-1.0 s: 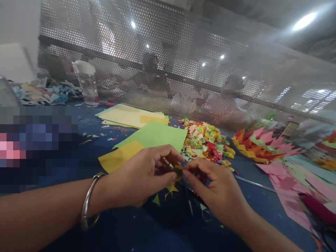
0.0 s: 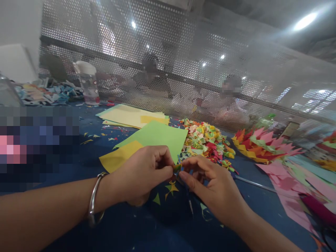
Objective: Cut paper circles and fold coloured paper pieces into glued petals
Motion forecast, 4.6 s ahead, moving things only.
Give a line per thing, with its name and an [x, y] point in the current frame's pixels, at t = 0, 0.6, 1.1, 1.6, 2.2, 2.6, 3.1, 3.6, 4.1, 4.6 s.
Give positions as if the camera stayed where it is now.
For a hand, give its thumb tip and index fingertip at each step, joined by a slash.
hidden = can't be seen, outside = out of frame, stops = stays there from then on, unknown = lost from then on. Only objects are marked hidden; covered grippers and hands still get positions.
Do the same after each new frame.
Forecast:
folded yellow and green paper petal: [177, 168] [179, 171] [184, 174] [181, 176] [175, 189] [172, 202] [174, 203] [184, 172] stops
right hand: [181, 174]/[181, 170] [187, 173]/[181, 170] [191, 176]/[182, 173] [188, 179]/[181, 178] [184, 191]/[176, 189] [181, 203]/[168, 203] [182, 207]/[174, 206] [188, 176]/[185, 173] stops

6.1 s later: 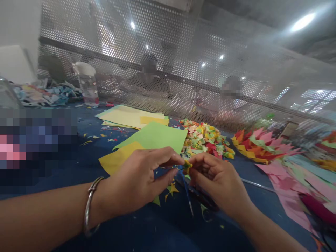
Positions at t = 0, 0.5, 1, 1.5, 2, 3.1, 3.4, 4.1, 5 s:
folded yellow and green paper petal: [187, 167] [186, 166] [183, 168] [183, 170] [182, 170] [178, 171] [179, 171] [179, 170] [176, 176]
left hand: [176, 171]/[183, 169] [174, 170]/[181, 168] [175, 169]/[182, 170] [174, 170]/[182, 171] [172, 169]/[181, 168] [167, 173]/[180, 167] [170, 172]/[180, 168] [170, 171]/[178, 166] [166, 174]/[169, 176]
right hand: [188, 169]/[188, 168] [188, 169]/[188, 167] [187, 172]/[184, 171] [187, 174]/[182, 171] [185, 171]/[182, 172] [182, 178]/[182, 180] [181, 174]/[180, 178] [183, 173]/[179, 172] [181, 176]/[176, 176]

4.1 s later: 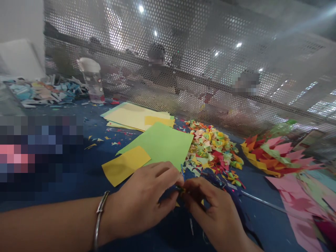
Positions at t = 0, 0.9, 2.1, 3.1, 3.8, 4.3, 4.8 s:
folded yellow and green paper petal: [181, 191] [178, 195] [177, 200] [178, 199] [177, 200] [175, 180] [173, 171]
left hand: [172, 191]/[181, 188] [168, 192]/[171, 195] [166, 194]/[175, 194] [165, 200]/[171, 202] [165, 203]/[168, 207] [167, 181]/[168, 183] [168, 173]/[167, 171]
right hand: [186, 194]/[181, 193] [183, 196]/[178, 195] [184, 198]/[180, 208] [184, 202]/[179, 208] [183, 201]/[181, 212] [190, 187]/[186, 191] [188, 196]/[184, 201]

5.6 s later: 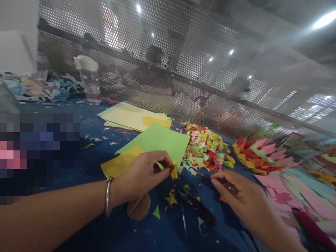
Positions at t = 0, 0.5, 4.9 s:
folded yellow and green paper petal: [175, 171] [175, 174] [179, 181]
blue hot glue gun: [222, 183] [227, 191] [241, 200]
left hand: [170, 170]/[171, 171] [169, 171]/[171, 174] [176, 180]/[174, 181]
right hand: [214, 183]/[213, 185] [230, 202]/[233, 205] [227, 205]/[238, 231]

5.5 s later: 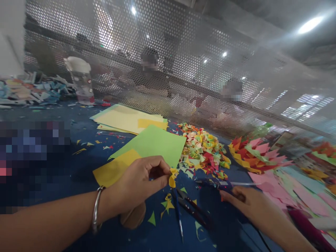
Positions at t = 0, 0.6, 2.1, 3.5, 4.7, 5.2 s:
blue hot glue gun: [225, 188] [230, 199] stops
left hand: [171, 177]/[167, 178] [168, 176]/[166, 176] [163, 183]/[167, 185] [167, 184]/[169, 185] [162, 186]/[167, 189] [163, 180]/[167, 181]
right hand: [220, 192]/[239, 208] [176, 197]/[172, 198] [186, 184]/[184, 189] [184, 186]/[182, 179] [182, 187]/[181, 184] [182, 188]/[181, 188]

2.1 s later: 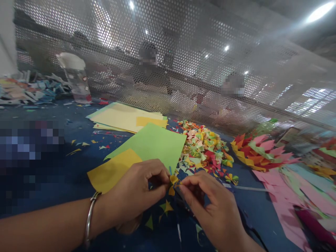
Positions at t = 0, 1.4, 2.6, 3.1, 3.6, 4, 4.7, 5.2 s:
folded yellow and green paper petal: [173, 185] [174, 184] [174, 186] [172, 180] [173, 180] [179, 178] [216, 146] hidden
left hand: [161, 186]/[165, 187] [165, 186]/[167, 187] [160, 188]/[165, 192] [161, 181]/[164, 184] [163, 182]/[165, 188] [166, 185]/[165, 188] [161, 201]/[150, 205] [144, 158]/[144, 161]
right hand: [185, 187]/[183, 192] [183, 188]/[180, 181] [181, 189]/[179, 186] [181, 190]/[180, 191] [183, 191]/[181, 197] [190, 185]/[188, 191] [219, 148]/[220, 153] [195, 178]/[197, 186]

